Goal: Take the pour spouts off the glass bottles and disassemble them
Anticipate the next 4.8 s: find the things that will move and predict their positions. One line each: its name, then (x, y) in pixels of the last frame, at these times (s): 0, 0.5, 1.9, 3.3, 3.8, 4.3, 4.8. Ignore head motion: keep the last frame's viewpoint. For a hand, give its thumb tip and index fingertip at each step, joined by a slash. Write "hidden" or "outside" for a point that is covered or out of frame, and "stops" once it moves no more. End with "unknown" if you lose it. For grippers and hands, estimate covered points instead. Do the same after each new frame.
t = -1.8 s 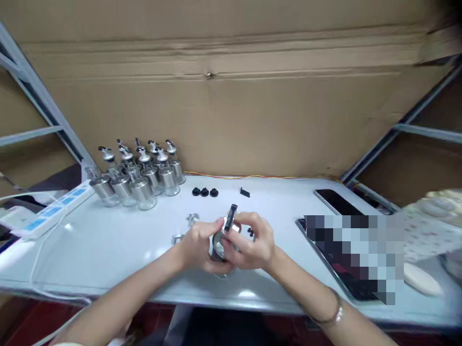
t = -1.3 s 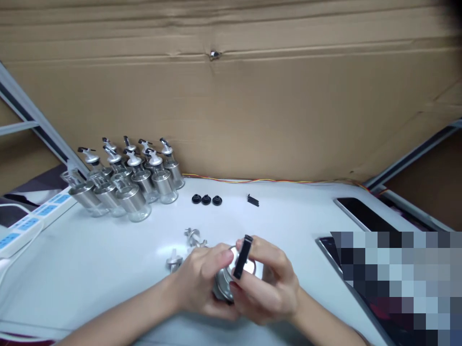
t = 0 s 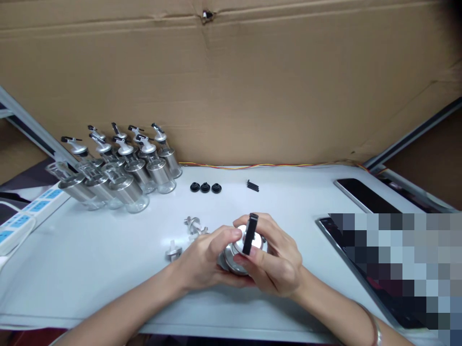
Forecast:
glass bottle with steel sleeve and pour spout: (238, 255) (238, 252) (163, 189) (133, 179) stops
open glass bottle with steel sleeve: (128, 190) (128, 190) (128, 190) (110, 188) (127, 203) (175, 198) (171, 200)
left hand: (251, 285)/(244, 234) (228, 273)/(243, 234) (177, 193)/(163, 173) (120, 180)/(93, 178) (144, 200)/(99, 205) (177, 187)/(169, 174) (172, 186)/(160, 166)
right hand: (245, 253)/(240, 260) (249, 253)/(254, 253) (236, 224)/(220, 213) (243, 220)/(231, 204) (261, 212)/(253, 197) (254, 210)/(242, 205) (245, 218)/(231, 220)

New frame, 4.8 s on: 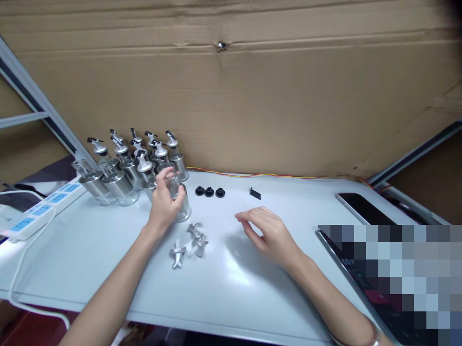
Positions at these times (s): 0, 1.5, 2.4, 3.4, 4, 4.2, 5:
silver pour spout body: (196, 230) (196, 230) (212, 219) (225, 224) (217, 219) (217, 219) (213, 221)
tiny black spout cap: hidden hidden hidden hidden (262, 240) (262, 242) (245, 219)
left hand: (181, 187)/(172, 168) (182, 204)/(188, 205) (211, 223)/(217, 212) (223, 220)/(221, 221) (220, 215)/(214, 213) (220, 215)/(214, 213) (221, 220)/(216, 219)
right hand: (247, 221)/(234, 222) (245, 223)/(233, 225) (241, 221)/(237, 213) (243, 218)/(237, 225) (258, 228)/(264, 239) (260, 237)/(265, 244) (248, 221)/(246, 224)

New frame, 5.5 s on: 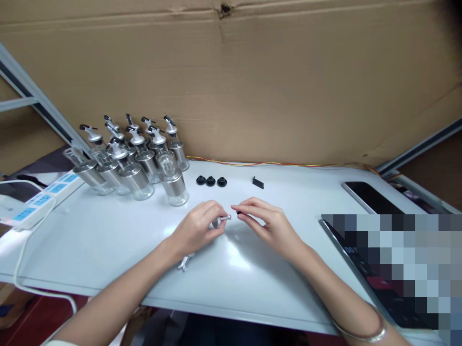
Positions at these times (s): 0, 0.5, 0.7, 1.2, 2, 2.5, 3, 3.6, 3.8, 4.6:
silver pour spout body: (219, 221) (226, 227) (227, 228) (224, 228) (229, 230) (227, 231) (224, 234) (226, 226) (226, 230) (234, 208)
tiny black spout cap: (238, 212) (233, 223) (233, 224) (234, 221) (236, 215) (231, 218) (230, 215) (229, 212) (232, 217) (243, 205)
left hand: (224, 220)/(227, 220) (227, 225)/(228, 225) (229, 226)/(229, 226) (231, 234)/(236, 218) (233, 238)/(241, 211) (235, 242)/(233, 219) (224, 239)/(224, 227) (231, 241)/(223, 217) (231, 246)/(224, 221) (216, 242)/(222, 221)
right hand: (240, 215)/(229, 212) (233, 227)/(236, 228) (234, 229)/(237, 230) (235, 226)/(235, 227) (234, 219)/(238, 216) (232, 222)/(235, 221) (229, 228)/(230, 229) (231, 222)/(226, 216) (231, 221)/(227, 221) (243, 208)/(244, 209)

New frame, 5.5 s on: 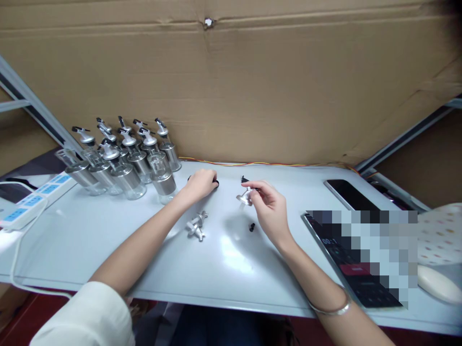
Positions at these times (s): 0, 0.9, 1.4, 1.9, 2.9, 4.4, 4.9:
silver pour spout body: (245, 198) (236, 200) (231, 201) (227, 205) (224, 210) (223, 203) (222, 209)
black ribbed rubber stopper: (215, 184) (213, 202) (213, 201) (212, 201) (212, 207) (219, 207) (218, 214)
left hand: (216, 184)/(216, 183) (213, 210)/(218, 203) (216, 210)/(218, 200) (214, 210)/(217, 200) (216, 213)/(221, 209) (220, 213)/(221, 206) (224, 221)/(214, 214)
right hand: (252, 192)/(243, 188) (244, 197)/(245, 201) (239, 200)/(235, 199) (230, 207)/(230, 206) (225, 210)/(224, 212) (224, 216)/(221, 203) (224, 224)/(222, 213)

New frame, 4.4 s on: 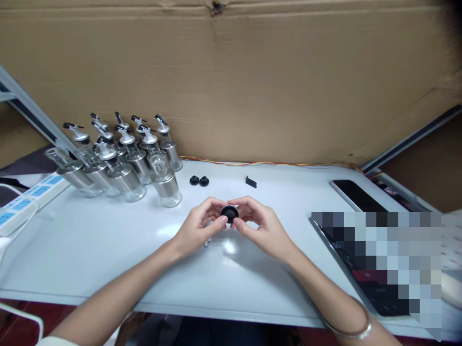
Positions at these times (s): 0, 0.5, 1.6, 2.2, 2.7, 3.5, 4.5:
tiny black spout cap: hidden hidden hidden (221, 192) (218, 188) (217, 190) (230, 199)
black ribbed rubber stopper: (230, 214) (229, 221) (229, 215) (228, 214) (225, 210) (226, 210) (233, 224)
black plastic spout lever: (250, 183) (250, 183) (250, 183) (250, 183) (250, 183) (249, 204) (237, 199)
left hand: (228, 219)/(228, 211) (233, 228)/(221, 219) (225, 220)/(226, 206) (230, 220)/(233, 204) (223, 214)/(228, 201) (226, 216)/(227, 203) (231, 230)/(230, 194)
right hand: (232, 221)/(228, 207) (232, 230)/(230, 218) (229, 223)/(230, 210) (232, 217)/(231, 207) (250, 208)/(249, 194) (257, 203)/(254, 209) (244, 202)/(238, 204)

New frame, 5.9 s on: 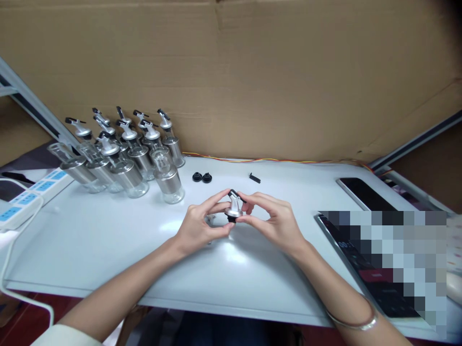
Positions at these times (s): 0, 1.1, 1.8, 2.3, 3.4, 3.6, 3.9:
silver pour spout body: (233, 208) (224, 197) (232, 208) stops
tiny black spout cap: (230, 194) (221, 185) (231, 196) (231, 194) (230, 197) stops
black ribbed rubber stopper: (232, 219) (222, 206) (230, 217) (230, 217) (234, 221) stops
black plastic spout lever: (237, 195) (243, 200) (245, 190) (240, 195) (238, 200) stops
left hand: (231, 225)/(230, 189) (222, 211)/(221, 188) (231, 221)/(226, 184) (231, 221)/(233, 188) (235, 226)/(233, 190) (231, 220)/(230, 189) (232, 221)/(231, 192)
right hand: (237, 218)/(233, 195) (250, 207)/(246, 209) (257, 196)/(255, 198) (252, 202)/(249, 206) (239, 211)/(231, 198) (235, 221)/(231, 195) (236, 219)/(230, 197)

